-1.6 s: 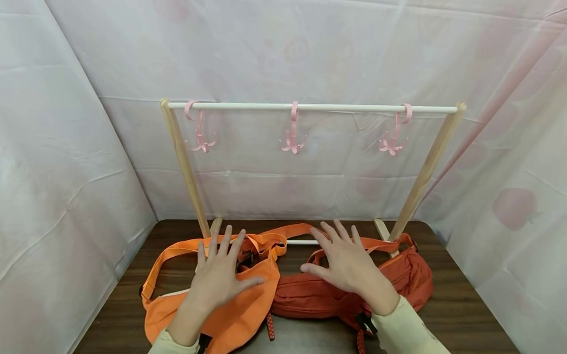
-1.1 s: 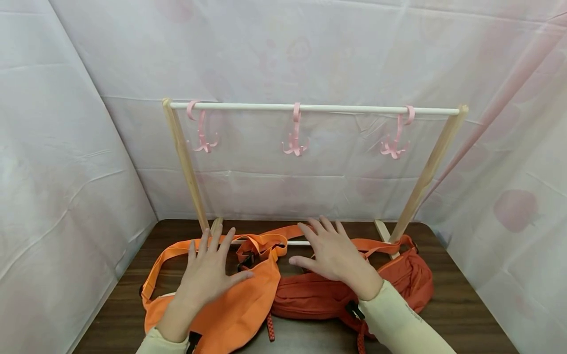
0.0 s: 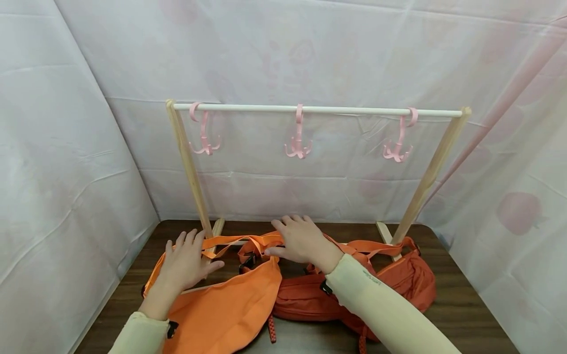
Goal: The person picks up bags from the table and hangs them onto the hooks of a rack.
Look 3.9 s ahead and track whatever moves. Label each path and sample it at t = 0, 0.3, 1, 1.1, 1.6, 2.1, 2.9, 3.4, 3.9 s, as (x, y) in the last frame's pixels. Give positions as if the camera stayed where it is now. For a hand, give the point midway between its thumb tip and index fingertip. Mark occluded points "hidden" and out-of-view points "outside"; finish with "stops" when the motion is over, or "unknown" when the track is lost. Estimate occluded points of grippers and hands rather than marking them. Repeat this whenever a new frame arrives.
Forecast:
left hand: (210, 249) (209, 249) (207, 255) (206, 254) (204, 251) (201, 252) (187, 229) (180, 218) (186, 204)
right hand: (266, 238) (261, 238) (250, 241) (250, 241) (249, 243) (251, 242) (254, 223) (249, 210) (242, 200)

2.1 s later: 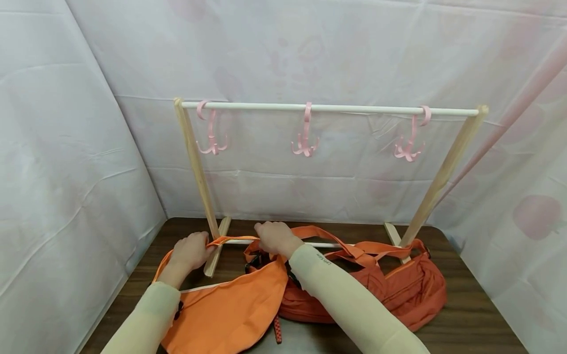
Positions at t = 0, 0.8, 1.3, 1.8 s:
left hand: (207, 251) (193, 227) (187, 216) (193, 203)
right hand: (257, 241) (260, 222) (256, 209) (248, 199)

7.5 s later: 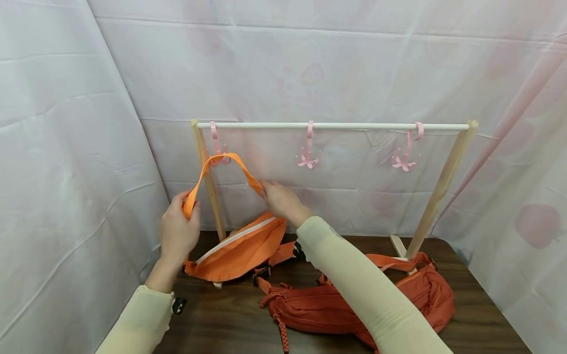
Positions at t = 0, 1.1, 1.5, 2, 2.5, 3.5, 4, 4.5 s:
left hand: (189, 197) (187, 206) (186, 209) (186, 210) (197, 211) (252, 224) (282, 234) (292, 243)
right hand: (257, 189) (280, 204) (289, 209) (299, 215) (308, 221) (324, 232) (326, 239) (326, 242)

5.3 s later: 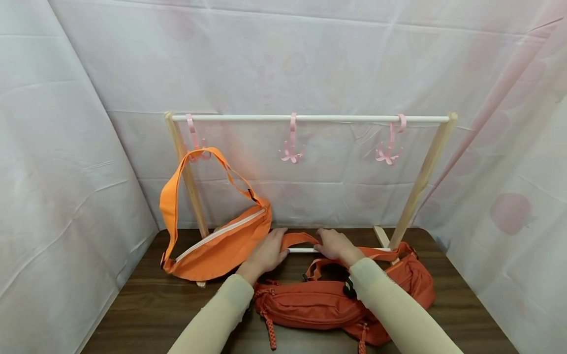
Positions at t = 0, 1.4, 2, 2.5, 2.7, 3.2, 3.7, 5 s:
rust-red waist bag with braided zipper pulls: (311, 305) (312, 305) (313, 305) (313, 305) (313, 306) (309, 309) (304, 308) (287, 277)
left hand: (287, 240) (292, 243) (294, 238) (288, 230) (286, 228) (279, 226) (271, 225) (255, 212)
right hand: (314, 243) (322, 231) (326, 225) (325, 220) (323, 220) (317, 217) (313, 219) (307, 212)

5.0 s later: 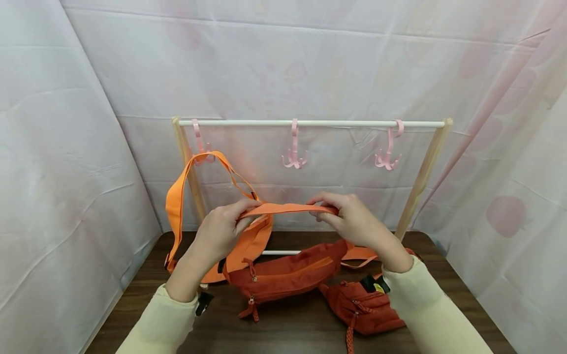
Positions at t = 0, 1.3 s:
rust-red waist bag with braided zipper pulls: (289, 275) (292, 251)
left hand: (258, 213) (258, 173)
right hand: (309, 212) (316, 173)

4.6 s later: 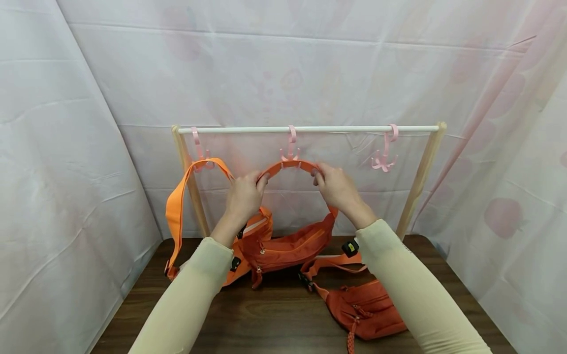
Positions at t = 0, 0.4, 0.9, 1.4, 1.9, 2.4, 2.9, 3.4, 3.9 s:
left hand: (264, 182) (265, 185) (261, 194) (258, 205) (264, 213) (261, 215) (258, 219) stops
right hand: (311, 175) (308, 178) (307, 183) (308, 194) (308, 198) (313, 204) (320, 211) (329, 219) (338, 225)

